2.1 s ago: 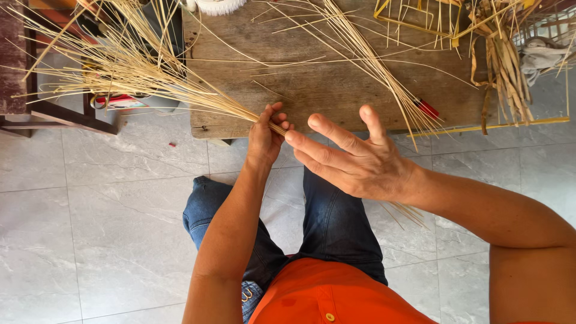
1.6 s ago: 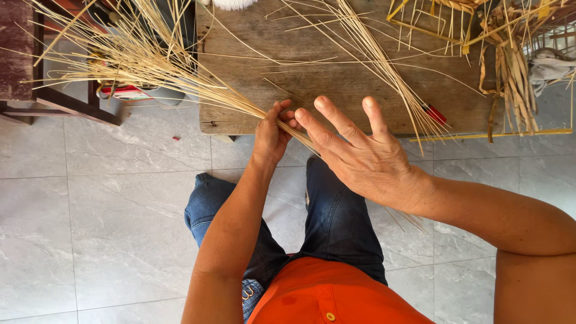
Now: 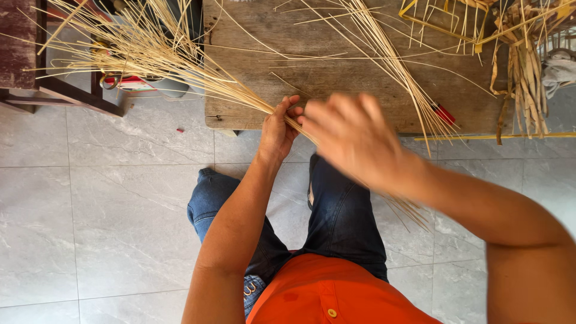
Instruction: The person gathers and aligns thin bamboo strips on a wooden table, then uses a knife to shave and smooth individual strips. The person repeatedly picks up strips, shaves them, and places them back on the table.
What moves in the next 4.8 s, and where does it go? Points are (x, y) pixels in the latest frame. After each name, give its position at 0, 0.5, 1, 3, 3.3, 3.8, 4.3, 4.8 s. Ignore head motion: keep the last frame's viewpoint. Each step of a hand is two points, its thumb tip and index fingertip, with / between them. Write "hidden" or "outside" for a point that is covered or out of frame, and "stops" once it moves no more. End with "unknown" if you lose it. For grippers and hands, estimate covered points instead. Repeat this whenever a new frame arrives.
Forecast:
large bundle of bamboo strips: (254, 103) (241, 96) (247, 96) (242, 99) (241, 98) (243, 97) (256, 99) (270, 106)
single thin bamboo strip: (270, 50) (263, 41) (260, 55) (243, 78) (251, 76) (242, 82) (268, 93) hidden
single thin bamboo strip: (356, 59) (356, 59) (356, 59) (356, 59) (319, 62) (306, 84) (306, 72) (285, 106)
left hand: (285, 99)/(298, 98) (277, 96)/(294, 96) (280, 93)/(285, 87) (276, 98)/(289, 97) (277, 99)/(287, 97) (272, 95)/(272, 91) (291, 102)/(305, 105) (303, 116)/(315, 117)
right hand: (324, 146)/(310, 122) (287, 57)/(290, 47) (302, 75)/(302, 73) (310, 4)/outside (320, 66)/(325, 61) (303, 82)/(304, 76) (310, 74)/(307, 74) (282, 95)/(281, 97)

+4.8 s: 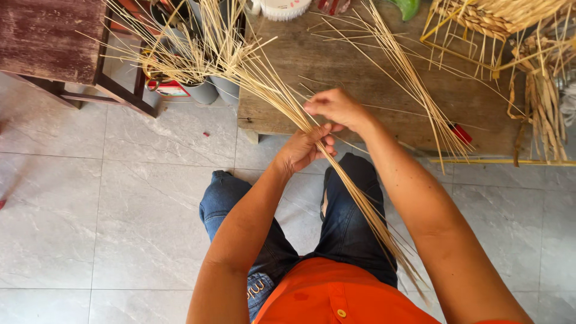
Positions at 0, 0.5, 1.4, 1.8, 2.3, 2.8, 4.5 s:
large bundle of bamboo strips: (297, 115) (298, 128) (291, 130) (373, 165) (525, 150) (384, 160) (369, 65)
single thin bamboo strip: (315, 110) (316, 135) hidden hidden hidden hidden hidden
left hand: (326, 126)/(337, 129) (302, 113)/(312, 109) (274, 90)/(286, 93) (233, 50)/(252, 52) (251, 74)/(263, 76) (300, 68)/(315, 55) outside
right hand: (308, 107)/(307, 110) (319, 138)/(319, 145) (333, 177)/(326, 188) (417, 224)/(404, 232) (498, 204)/(481, 209) (417, 248)/(407, 256) (376, 1)/(372, 1)

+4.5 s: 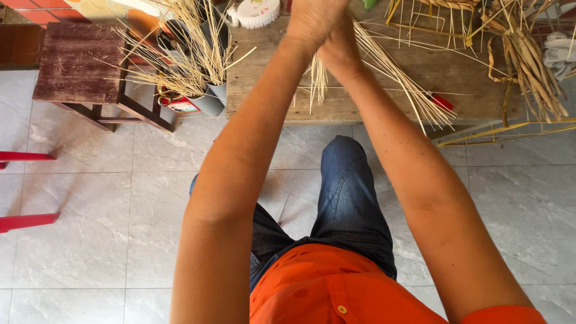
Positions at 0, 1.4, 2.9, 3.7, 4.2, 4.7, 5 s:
large bundle of bamboo strips: (319, 67) (217, 21) (236, 125) (245, 108) (253, 99) (232, 99) (215, 121)
single thin bamboo strip: hidden hidden hidden (282, 211) (272, 193) (260, 174) (243, 187)
left hand: outside/(339, 3) outside (269, 145)/(264, 136) (298, 194)/(293, 191) (295, 184)/(292, 181) (267, 183)/(269, 181) (244, 186)/(243, 183)
right hand: (312, 16)/(309, 17) (334, 82)/(332, 74) (274, 120)/(282, 115) (287, 109)/(296, 107) (286, 103)/(292, 99) (278, 107)/(288, 105) (273, 125)/(281, 122)

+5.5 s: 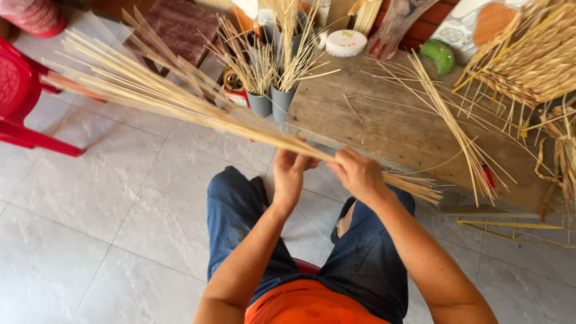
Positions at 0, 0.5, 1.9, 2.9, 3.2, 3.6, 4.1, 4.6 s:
large bundle of bamboo strips: (239, 128) (362, 67) (411, 72) (421, 89) (441, 91) (437, 121) (436, 130) (449, 142)
dark red wooden stool: (176, 34) (176, 34) (147, 79) (176, 171) stops
left hand: (304, 150)/(302, 140) (186, 111)/(182, 108) (157, 110)/(170, 117) (226, 165)/(228, 164) (242, 99)/(242, 98) (247, 94)/(241, 90) (239, 85)/(236, 87) (233, 84)/(231, 86)
right hand: (327, 163)/(339, 162) (375, 113)/(377, 118) (401, 111)/(397, 114) (409, 129)/(404, 130) (419, 130)/(412, 133) (420, 131)/(415, 136) (423, 134)/(419, 142) (434, 146)/(433, 155)

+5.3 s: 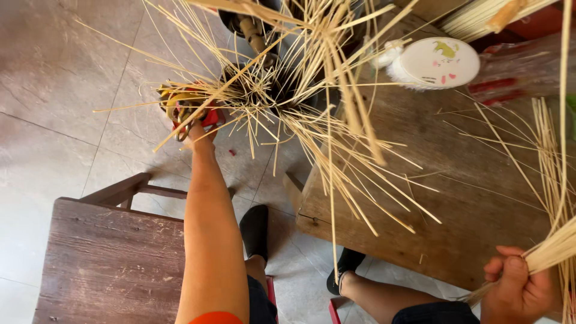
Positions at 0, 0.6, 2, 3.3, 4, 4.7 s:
large bundle of bamboo strips: (551, 252) outside outside hidden outside (411, 189)
red tin holding scissors and tools: (191, 108) (132, 141) (519, 166) stops
left hand: (194, 110)/(191, 108) (127, 148)/(107, 138) (486, 172)/(453, 146) unknown
right hand: (515, 258)/(499, 258) (530, 282)/(517, 273) (559, 304)/(545, 294) outside outside (439, 206)/(450, 190)

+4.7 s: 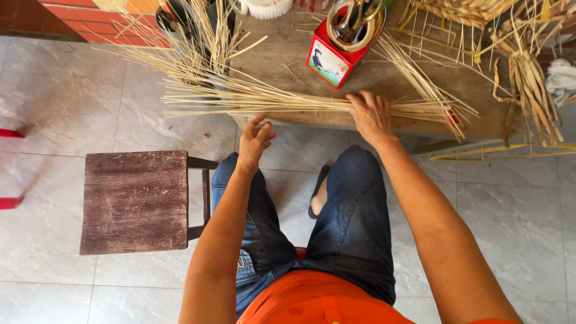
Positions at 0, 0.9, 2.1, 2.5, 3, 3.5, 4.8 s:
large bundle of bamboo strips: (311, 103) (321, 93) stops
black-handled knife: hidden hidden outside (288, 139) (264, 167) (258, 183) (257, 187)
left hand: (268, 124)/(264, 114) (277, 122)/(277, 111) (271, 121)/(272, 112) (317, 177)/(320, 168) (309, 179)/(304, 173) (308, 182)/(301, 180) (310, 186)/(305, 188)
right hand: (351, 111)/(348, 95) outside outside (331, 164)/(330, 153) (314, 175)/(310, 167) (308, 180)/(303, 174) (305, 183)/(299, 176)

